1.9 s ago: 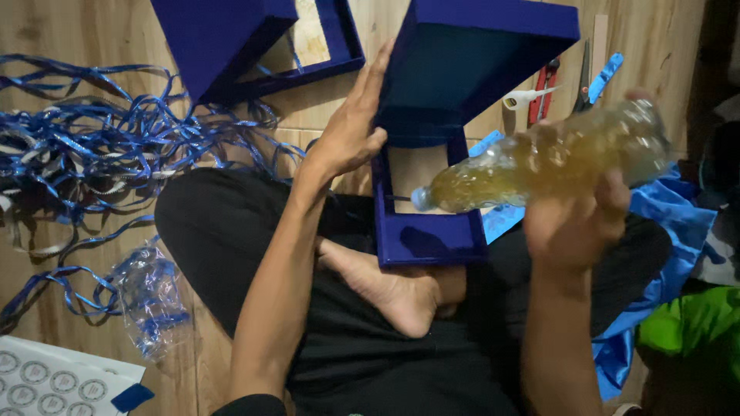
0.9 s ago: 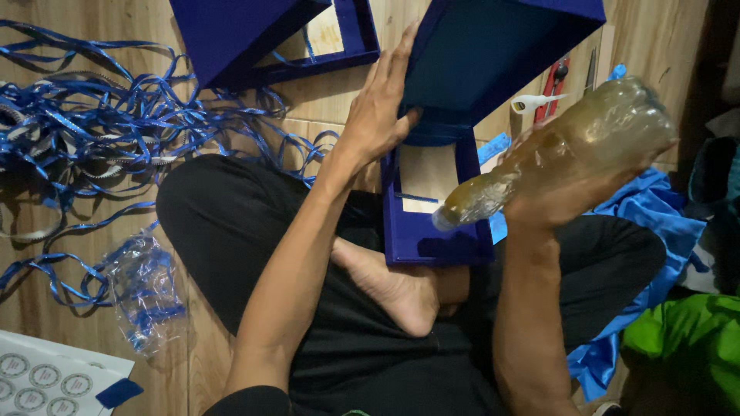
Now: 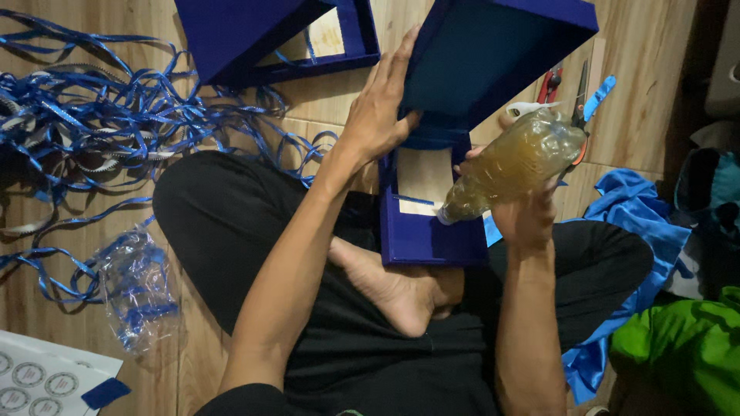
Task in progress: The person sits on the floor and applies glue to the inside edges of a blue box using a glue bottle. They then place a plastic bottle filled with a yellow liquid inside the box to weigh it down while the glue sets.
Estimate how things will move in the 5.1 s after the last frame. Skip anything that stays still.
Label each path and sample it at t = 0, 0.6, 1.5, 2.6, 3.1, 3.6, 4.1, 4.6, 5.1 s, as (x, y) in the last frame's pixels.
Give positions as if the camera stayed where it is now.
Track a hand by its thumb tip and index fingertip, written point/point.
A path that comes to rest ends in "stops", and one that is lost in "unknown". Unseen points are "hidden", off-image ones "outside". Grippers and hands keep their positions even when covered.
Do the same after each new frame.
plastic bottle of yellow glue: (517, 162) (569, 156) (555, 139) (559, 150) (551, 127) (528, 140) (562, 147) (553, 155) (492, 172)
left hand: (418, 124)/(415, 35) (419, 124)/(414, 35) (423, 125)/(414, 36) (404, 122)/(415, 36) (394, 118)/(416, 38) (392, 138)/(414, 39) (396, 135)/(412, 39) (387, 129)/(414, 38) (390, 132)/(413, 43)
right hand: (554, 191)/(506, 131) (662, 191)/(590, 124) (583, 163)/(571, 109) (620, 164)/(549, 128) (548, 148)/(550, 117) (506, 168)/(517, 144) (557, 166)/(549, 138) (518, 175)/(537, 160) (461, 200)/(465, 185)

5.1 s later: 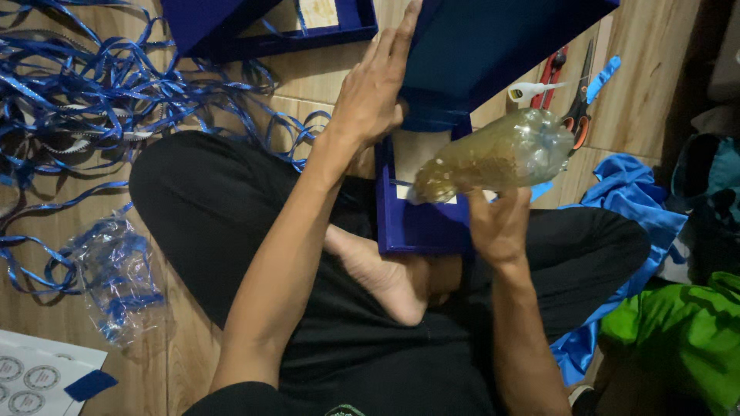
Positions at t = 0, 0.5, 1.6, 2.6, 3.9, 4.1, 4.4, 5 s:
plastic bottle of yellow glue: (497, 156) (500, 153) (493, 167) (526, 157) (541, 178) (527, 149) (524, 156) (488, 157)
right hand: (464, 185)/(468, 170) (468, 186)/(473, 171) (470, 197)/(471, 184) (502, 185)/(508, 176) (507, 196)/(533, 174) (500, 172)/(512, 161) (493, 186)/(503, 180) (469, 185)/(474, 167)

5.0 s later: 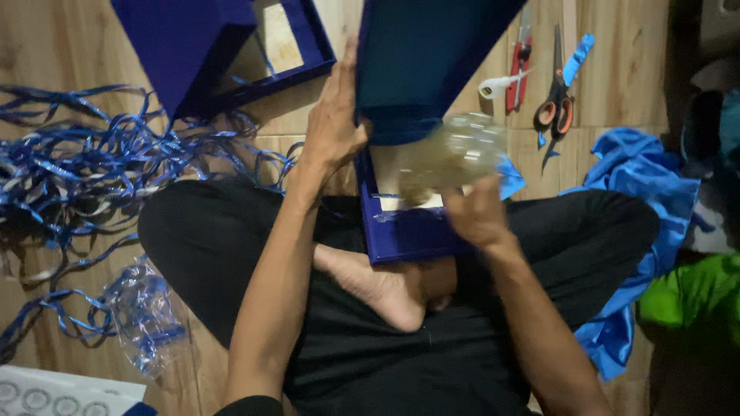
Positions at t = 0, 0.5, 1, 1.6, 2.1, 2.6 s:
plastic bottle of yellow glue: (453, 157) (451, 158) (508, 145) (481, 152) (438, 122) (446, 123)
right hand: (440, 187)/(442, 169) (438, 188)/(436, 175) (478, 174)/(489, 156) (467, 182)/(469, 177) (433, 158)/(437, 157) (440, 159)/(449, 152)

